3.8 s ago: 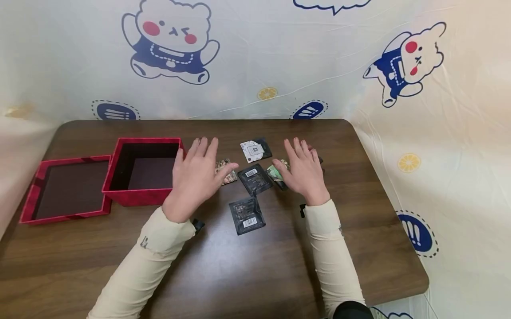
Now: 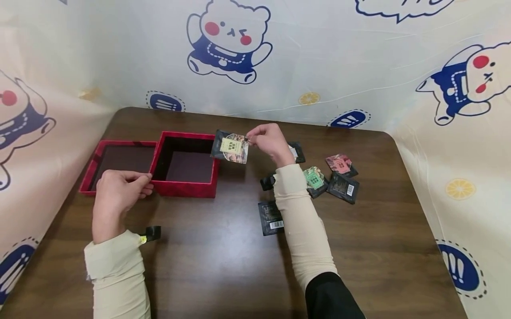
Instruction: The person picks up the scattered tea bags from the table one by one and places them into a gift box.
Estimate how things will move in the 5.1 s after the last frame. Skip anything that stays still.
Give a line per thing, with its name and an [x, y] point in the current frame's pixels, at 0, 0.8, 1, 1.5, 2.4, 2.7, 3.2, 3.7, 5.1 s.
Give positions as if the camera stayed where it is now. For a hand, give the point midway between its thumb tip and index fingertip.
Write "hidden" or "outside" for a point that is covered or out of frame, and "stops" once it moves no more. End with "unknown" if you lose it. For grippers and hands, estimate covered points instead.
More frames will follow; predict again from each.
tea bag with yellow label: [230, 147] [190, 150] [190, 153] [192, 163] [195, 168] stops
right hand: [241, 138] [200, 137] [196, 138] [188, 149] [208, 135] [222, 135] [257, 135] [286, 141] [283, 167]

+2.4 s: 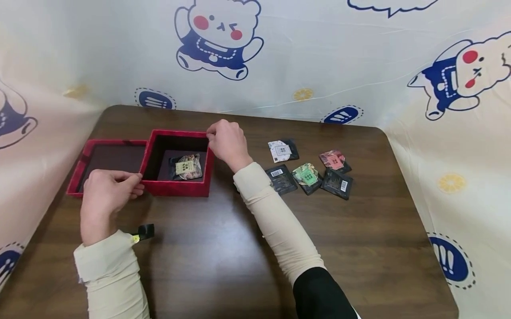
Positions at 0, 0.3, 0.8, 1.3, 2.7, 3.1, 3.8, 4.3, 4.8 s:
black tea bag with barcode: [281, 180] [281, 180] [281, 180] [281, 180] [278, 177] [275, 172] [276, 155] [270, 145] [247, 142]
right hand: [199, 133] [214, 133] [250, 133] [280, 138] [276, 164] [279, 162] [284, 145] [280, 138] [257, 134]

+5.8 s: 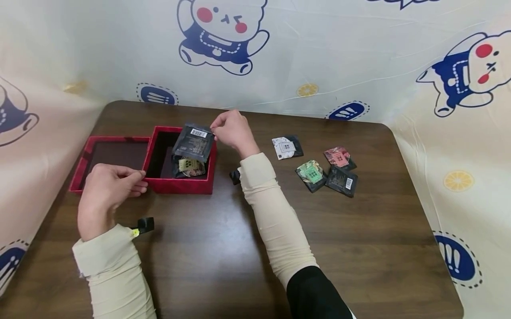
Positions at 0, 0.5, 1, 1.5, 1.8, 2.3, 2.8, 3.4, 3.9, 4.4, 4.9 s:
black tea bag with barcode: [194, 144] [189, 155] [192, 161] [190, 168] stops
right hand: [204, 129] [194, 141] [191, 146] [189, 144] [191, 137] [213, 129] [246, 127] [293, 127] [293, 131] [287, 136] [287, 140]

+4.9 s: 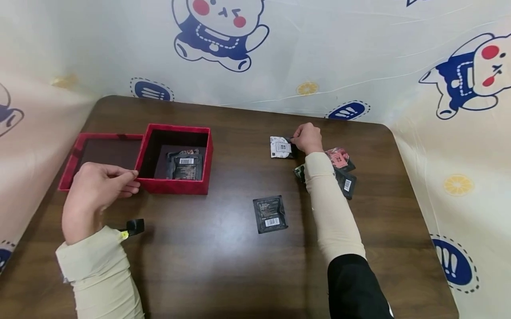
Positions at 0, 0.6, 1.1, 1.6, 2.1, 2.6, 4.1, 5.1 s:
white and black tea bag: [283, 147] [284, 142] [280, 128] [260, 125] [223, 129] [186, 141] [187, 164] [187, 164]
right hand: [286, 139] [295, 135] [295, 122] [274, 119] [239, 121] [200, 129] [193, 132] [245, 136]

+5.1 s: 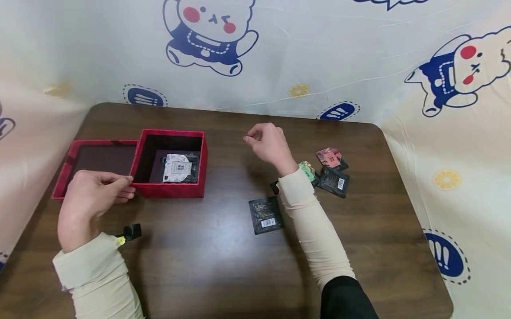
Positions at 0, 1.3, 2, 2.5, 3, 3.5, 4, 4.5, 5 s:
black tea bag with barcode: [265, 215] [265, 215] [269, 214] [267, 208] [269, 189] [262, 163] [228, 158] [187, 154] [184, 159]
right hand: [238, 138] [269, 164] [269, 193] [270, 194] [278, 175] [274, 154] [239, 146] [201, 141] [185, 142]

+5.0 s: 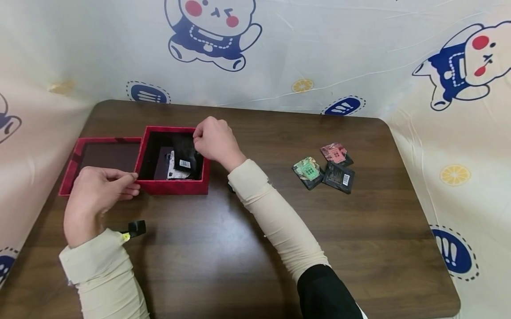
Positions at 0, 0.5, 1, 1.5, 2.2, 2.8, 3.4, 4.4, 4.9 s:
tea bag with green label: [309, 172] [309, 172] [309, 172] [309, 172] [309, 172] [309, 172] [318, 172] [309, 144] [289, 141]
right hand: [188, 139] [186, 142] [200, 135] [231, 137] [305, 140] [303, 152] [305, 156] [303, 133] [287, 130]

